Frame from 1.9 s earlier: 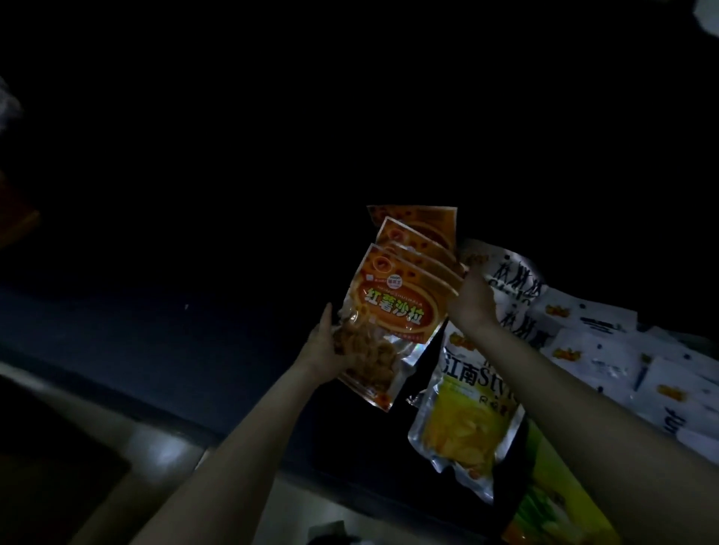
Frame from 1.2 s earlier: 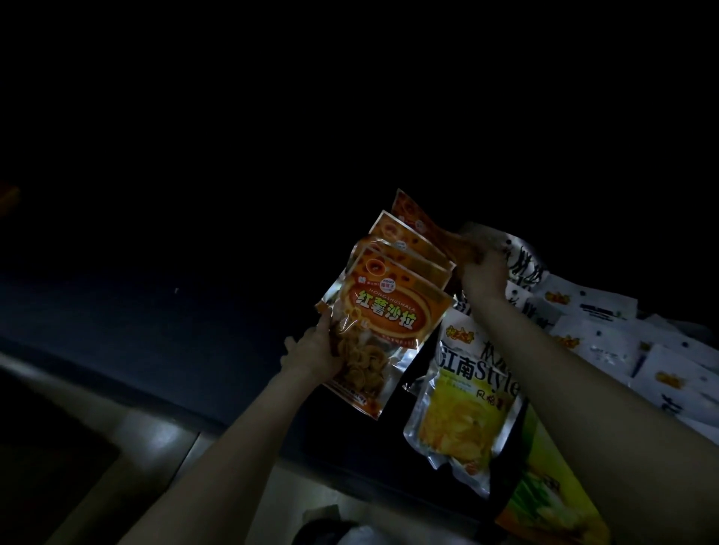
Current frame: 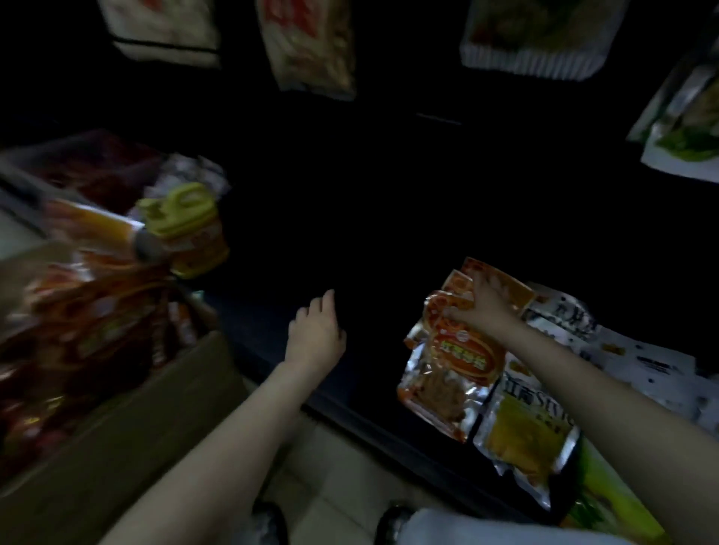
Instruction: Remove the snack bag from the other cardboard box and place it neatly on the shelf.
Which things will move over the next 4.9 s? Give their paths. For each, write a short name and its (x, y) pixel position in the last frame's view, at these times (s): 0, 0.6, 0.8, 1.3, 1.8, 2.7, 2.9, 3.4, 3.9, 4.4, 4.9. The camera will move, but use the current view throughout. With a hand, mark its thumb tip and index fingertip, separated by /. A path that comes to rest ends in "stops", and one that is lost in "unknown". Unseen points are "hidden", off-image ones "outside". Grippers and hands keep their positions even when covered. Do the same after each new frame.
stack of orange snack bags: (458, 354) (443, 357) stops
orange snack bag: hidden (82, 312) (82, 312) (68, 324) (103, 223) (265, 248) (285, 234) (300, 274) (268, 290) (267, 247) (396, 301)
orange snack bag: hidden hidden (3, 332) (19, 331) outside (245, 261) (258, 246) (308, 268) (282, 284) (287, 244) (402, 299)
orange snack bag: hidden hidden hidden hidden hidden hidden hidden (157, 313) (113, 324) (168, 219) (368, 262)
left hand: (342, 322)/(329, 281) (24, 338)/outside (29, 359)/(0, 310) outside/(8, 341) outside (213, 223)/(213, 181) (200, 216)/(222, 212) (199, 325)/(145, 311) (115, 287)/(110, 303) (223, 182)/(234, 200) (406, 320)/(366, 272)
right hand: (445, 310)/(465, 269) (138, 305)/(130, 228) (108, 296)/(124, 221) (94, 258)/(73, 246) (118, 133)/(113, 116) (318, 205)/(321, 196) (334, 186)/(332, 174) (317, 236)/(323, 219) (288, 250)/(280, 248) (286, 218)/(277, 203) (385, 266)/(388, 279)

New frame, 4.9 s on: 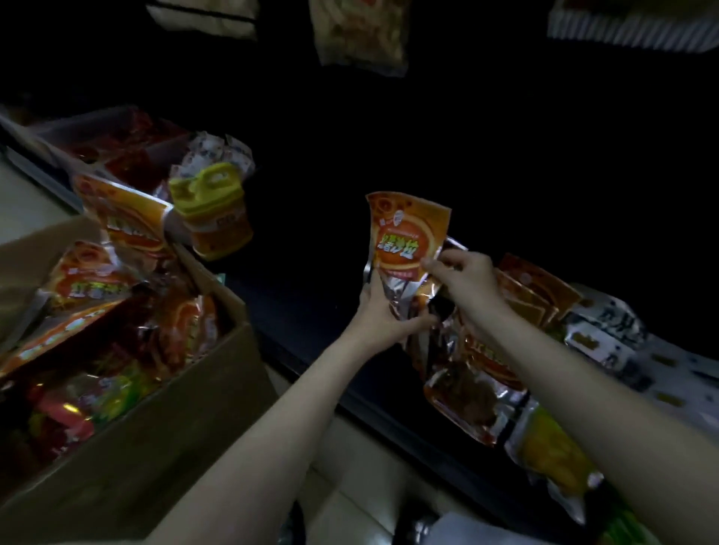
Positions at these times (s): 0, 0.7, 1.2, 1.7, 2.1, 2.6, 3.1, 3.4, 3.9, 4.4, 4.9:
orange snack bag: (433, 298) (460, 316) (438, 270) (445, 258) stops
orange snack bag: (436, 294) (463, 315) (440, 267) (444, 256) (445, 257) hidden hidden hidden hidden hidden hidden
orange snack bag: (402, 253) (383, 311) (380, 337) (422, 322) (420, 324) (381, 346) stops
orange snack bag: (185, 331) (185, 331) (185, 331) (185, 331) (185, 331) (185, 331) (177, 338) (154, 326) (113, 212) (425, 239) (403, 345)
orange snack bag: hidden hidden hidden hidden hidden hidden hidden (131, 354) (103, 228) (399, 212) (420, 299)
left hand: (444, 319)/(396, 262) (355, 342)/(364, 340) (370, 338)/(363, 340) (401, 346)/(375, 314) (383, 362)/(375, 322) (219, 327)/(245, 295) (155, 323)/(130, 344) (110, 358)/(107, 374) outside (323, 283)/(317, 255) (377, 380)/(373, 345)
right hand: (420, 257)/(422, 271) (477, 290)/(467, 283) (467, 268)/(465, 255) (455, 287)/(465, 258) (440, 326)/(434, 285) (302, 261)/(303, 212) (173, 322)/(183, 310) (190, 308)/(184, 295) (139, 218)/(165, 182) (437, 247)/(439, 239) (457, 343)/(448, 341)

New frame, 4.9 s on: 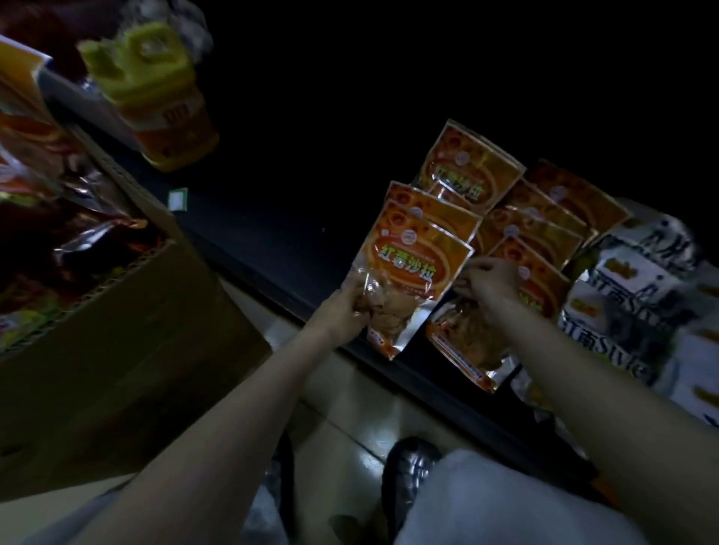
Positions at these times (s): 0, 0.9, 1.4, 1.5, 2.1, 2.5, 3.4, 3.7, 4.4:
orange snack bag: (402, 275) (486, 326) (489, 310) (491, 315) (491, 334) stops
orange snack bag: (425, 219) (407, 252) (416, 259) (417, 264) (409, 282) stops
orange snack bag: (34, 124) (34, 124) (34, 124) (34, 124) (34, 124) (24, 118) outside (272, 89) (415, 272)
orange snack bag: outside outside outside outside outside outside hidden outside (422, 260)
left hand: (370, 315)/(366, 275) (413, 297)/(389, 245) (416, 321)/(411, 268) (416, 323)/(411, 270) outside outside unknown
right hand: (467, 273)/(456, 271) (440, 340)/(460, 269) (450, 343)/(492, 268) (452, 352)/(492, 275) (206, 208)/(253, 101) outside/(54, 42) unknown

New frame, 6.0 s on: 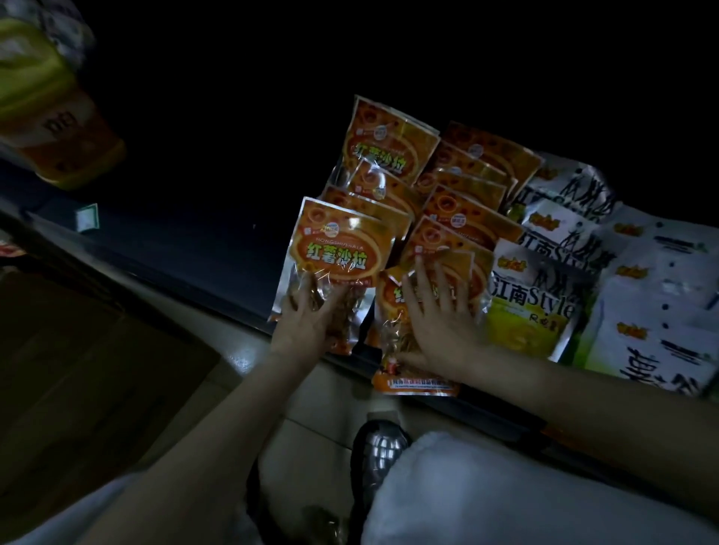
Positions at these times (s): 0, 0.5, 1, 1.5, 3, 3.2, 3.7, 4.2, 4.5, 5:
orange snack bag: (421, 324) (426, 316) (431, 309) stops
open cardboard box: (79, 365) (79, 365) (79, 365) (79, 365) outside outside outside outside outside outside

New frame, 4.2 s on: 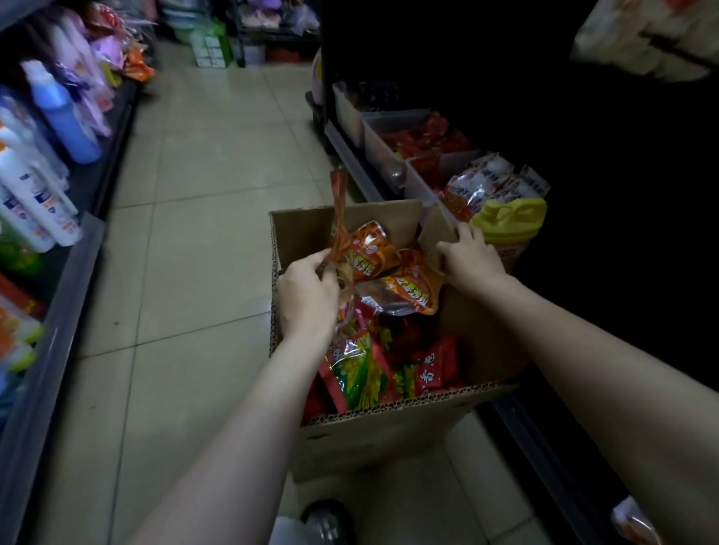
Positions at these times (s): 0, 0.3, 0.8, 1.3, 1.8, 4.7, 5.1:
orange snack bag: (339, 247) (356, 254) (377, 247) (521, 262) outside (691, 404) outside
orange snack bag: (402, 290) (401, 289) (407, 254) (549, 283) outside outside outside
left hand: (327, 254)/(330, 248) (337, 261)/(340, 254) (361, 249)/(367, 253) (530, 256)/(540, 242) outside/(646, 184) (641, 431)/(627, 385) (639, 388)/(639, 342)
right hand: (442, 269)/(437, 250) (431, 278)/(441, 264) (438, 221)/(440, 229) (535, 233)/(533, 222) outside unknown

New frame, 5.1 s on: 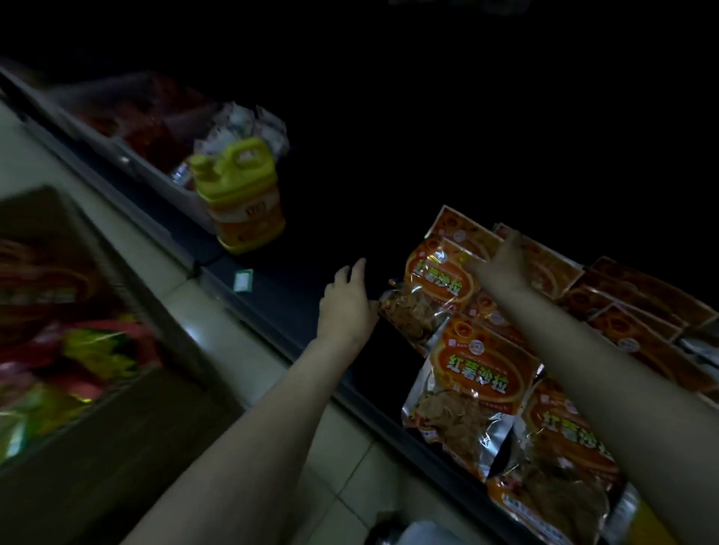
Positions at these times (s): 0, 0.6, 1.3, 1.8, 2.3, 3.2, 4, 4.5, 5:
orange snack bag: (39, 287) (39, 287) (35, 293) outside (181, 163) (394, 332) hidden hidden hidden
red and green snack bag: (28, 410) (28, 410) (28, 410) (28, 410) (28, 410) (28, 410) (0, 437) outside outside
open cardboard box: (90, 376) (90, 376) (48, 371) outside outside outside outside outside outside
left hand: (369, 296)/(359, 253) outside outside outside (152, 177)/(105, 177) (283, 298)/(287, 265) outside outside outside
right hand: (460, 258)/(504, 226) (68, 337)/(105, 265) outside/(10, 237) outside (273, 141)/(320, 66) (432, 271)/(437, 261) outside outside outside/(23, 318)

